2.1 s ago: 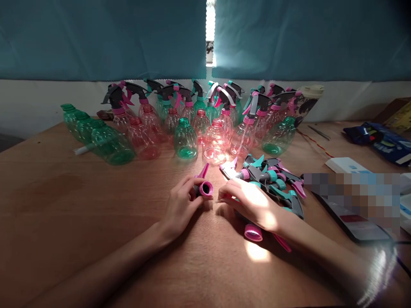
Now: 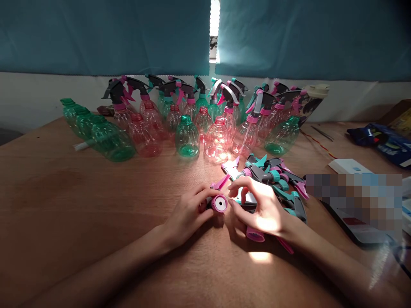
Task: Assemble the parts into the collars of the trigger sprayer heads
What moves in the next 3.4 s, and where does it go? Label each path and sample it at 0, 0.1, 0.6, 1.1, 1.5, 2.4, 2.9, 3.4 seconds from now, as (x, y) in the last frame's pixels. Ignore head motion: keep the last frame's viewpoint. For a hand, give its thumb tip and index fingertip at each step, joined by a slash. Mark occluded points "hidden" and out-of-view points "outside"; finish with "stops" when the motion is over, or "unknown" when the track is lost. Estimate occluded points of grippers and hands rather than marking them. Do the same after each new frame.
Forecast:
right hand: (232, 204)/(229, 192) (232, 208)/(228, 192) (229, 216)/(221, 193) (229, 213)/(221, 188) (230, 214)/(222, 177) (230, 213)/(221, 185) (231, 207)/(221, 187) (228, 209)/(216, 192)

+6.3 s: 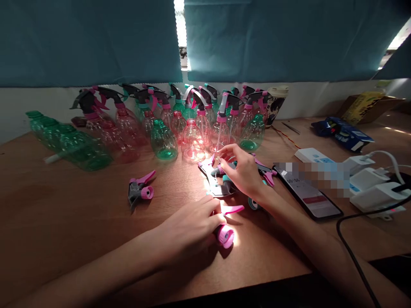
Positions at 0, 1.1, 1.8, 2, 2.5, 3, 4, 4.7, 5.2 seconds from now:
pink and grey trigger sprayer head: (223, 226) (185, 191) (188, 195) (187, 197) (184, 191) (185, 195) (188, 201) stops
small white gasket: hidden (192, 192) (194, 189) (195, 189) (198, 187) (190, 198) (195, 200) (194, 203) (197, 204)
left hand: (223, 231)/(227, 233) (187, 198)/(192, 189) (191, 203)/(195, 197) (191, 203)/(196, 200) (188, 199)/(192, 195) (189, 204)/(194, 199) (193, 211)/(196, 207) (192, 212)/(199, 203) (192, 211)/(199, 204)

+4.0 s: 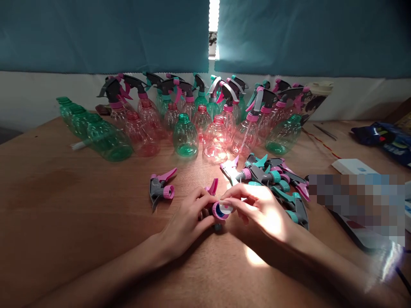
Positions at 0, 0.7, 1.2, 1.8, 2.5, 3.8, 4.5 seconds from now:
pink and grey trigger sprayer head: (217, 207) (218, 207) (218, 207) (218, 208) (219, 207) (206, 195) (134, 213)
small white gasket: (225, 208) (223, 210) (223, 210) (222, 212) (222, 210) (211, 200) (143, 216)
left hand: (219, 217)/(222, 213) (218, 218)/(225, 210) (218, 217)/(226, 210) (218, 217)/(225, 209) (217, 215)/(225, 211) (206, 207)/(211, 196) (135, 221)/(148, 202)
right hand: (224, 204)/(223, 208) (228, 207)/(227, 203) (234, 208)/(230, 201) (232, 217)/(221, 200) (227, 218)/(217, 193) (235, 199)/(243, 187) (237, 197)/(231, 185)

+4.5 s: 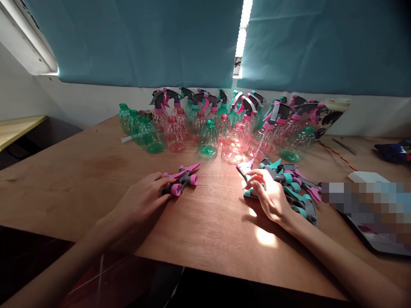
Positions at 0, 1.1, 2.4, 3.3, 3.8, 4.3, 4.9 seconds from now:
teal and grey trigger sprayer head: (253, 193) hidden (235, 183) stops
right hand: (252, 183)/(248, 176) (291, 158)/(284, 161) (248, 191)/(237, 183) (241, 195)/(237, 186) (240, 197)/(240, 190) (241, 196)/(238, 196) (245, 190)/(238, 187)

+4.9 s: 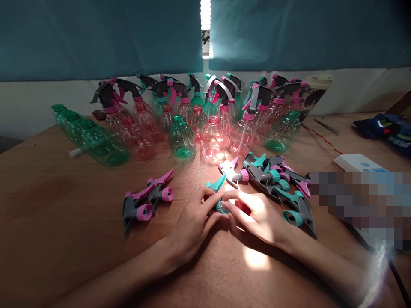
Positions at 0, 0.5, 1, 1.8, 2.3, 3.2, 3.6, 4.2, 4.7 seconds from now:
teal and grey trigger sprayer head: (218, 199) (218, 200) (219, 197) (205, 186) (210, 192) (214, 199) (216, 202) stops
left hand: (222, 212)/(230, 193) (221, 213)/(231, 197) (218, 208)/(227, 194) (210, 196)/(212, 184) (212, 203)/(219, 188) (218, 214)/(226, 200) (219, 216)/(229, 200) (220, 215)/(231, 199) (221, 216)/(228, 201)
right hand: (226, 207)/(219, 201) (232, 212)/(221, 204) (233, 205)/(226, 202) (231, 205)/(233, 206) (229, 204)/(234, 205) (236, 210)/(224, 207) (236, 210)/(227, 208) (232, 216)/(224, 205) (232, 216)/(222, 197)

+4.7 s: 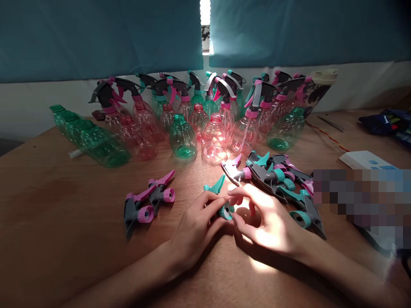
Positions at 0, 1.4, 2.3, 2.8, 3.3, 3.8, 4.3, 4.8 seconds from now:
teal and grey trigger sprayer head: (221, 204) (226, 206) (174, 192) (191, 191) (185, 192) stops
pink and grey trigger sprayer head: (234, 171) (234, 171) (234, 171) (234, 171) (237, 170) (230, 174) (231, 195) (229, 195)
small white gasket: (227, 210) (229, 211) (181, 184) hidden hidden hidden hidden hidden
left hand: (225, 217)/(232, 202) (228, 220)/(236, 203) (183, 193)/(187, 173) (194, 197)/(191, 188) (247, 176)/(242, 169) (236, 181)/(236, 175) (237, 207)/(239, 198) (233, 206)/(237, 191)
right hand: (237, 218)/(226, 198) (233, 215)/(235, 195) (233, 199)/(239, 192) (228, 205)/(232, 192) (243, 209)/(246, 221) (251, 194)/(250, 206) (245, 197)/(241, 208) (243, 203)/(235, 200)

